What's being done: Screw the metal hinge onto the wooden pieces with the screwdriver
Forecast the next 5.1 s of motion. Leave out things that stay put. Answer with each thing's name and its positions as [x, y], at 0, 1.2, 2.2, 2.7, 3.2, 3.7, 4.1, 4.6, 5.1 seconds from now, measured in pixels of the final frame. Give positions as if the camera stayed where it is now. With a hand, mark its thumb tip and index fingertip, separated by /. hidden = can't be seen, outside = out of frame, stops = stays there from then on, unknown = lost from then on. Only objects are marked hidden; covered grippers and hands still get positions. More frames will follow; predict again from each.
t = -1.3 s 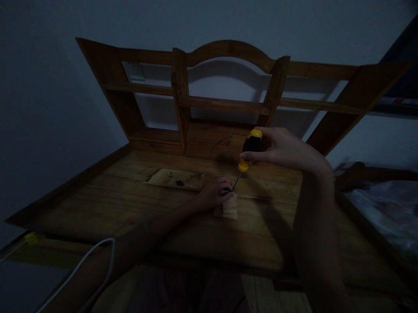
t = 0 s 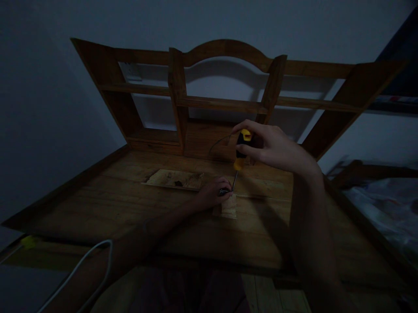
right hand: [241, 148]/[233, 135] [237, 141]/[238, 137] [239, 138]/[243, 136] [239, 139]/[244, 136] [241, 138]/[245, 137] [240, 138]/[245, 137] [240, 138]/[245, 136] [241, 142]/[242, 139] [238, 150]/[228, 137]

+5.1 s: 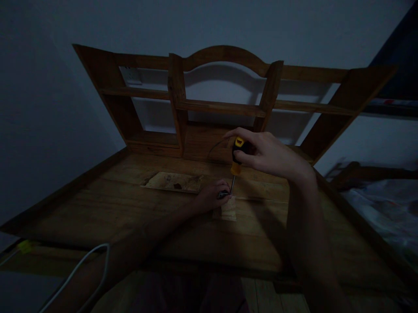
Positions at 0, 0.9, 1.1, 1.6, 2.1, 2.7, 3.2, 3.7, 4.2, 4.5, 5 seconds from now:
right hand: [236, 153]/[226, 140] [234, 146]/[231, 141] [237, 141]/[231, 141] [238, 140]/[230, 137] [236, 142]/[226, 132] [232, 145]/[226, 133] [232, 149]/[225, 135] [235, 148]/[228, 130] [230, 148]/[229, 136] [235, 148]/[227, 134] [235, 147]/[229, 137]

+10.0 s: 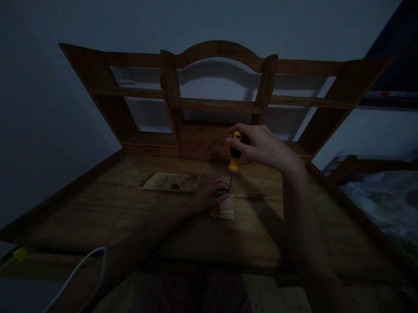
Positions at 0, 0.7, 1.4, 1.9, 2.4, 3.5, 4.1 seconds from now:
right hand: [230, 141]/[229, 136] [227, 140]/[227, 137] [233, 144]/[227, 140] [230, 146]/[226, 138] [228, 146]/[230, 144] [226, 147]/[229, 140] [229, 151]/[221, 138]

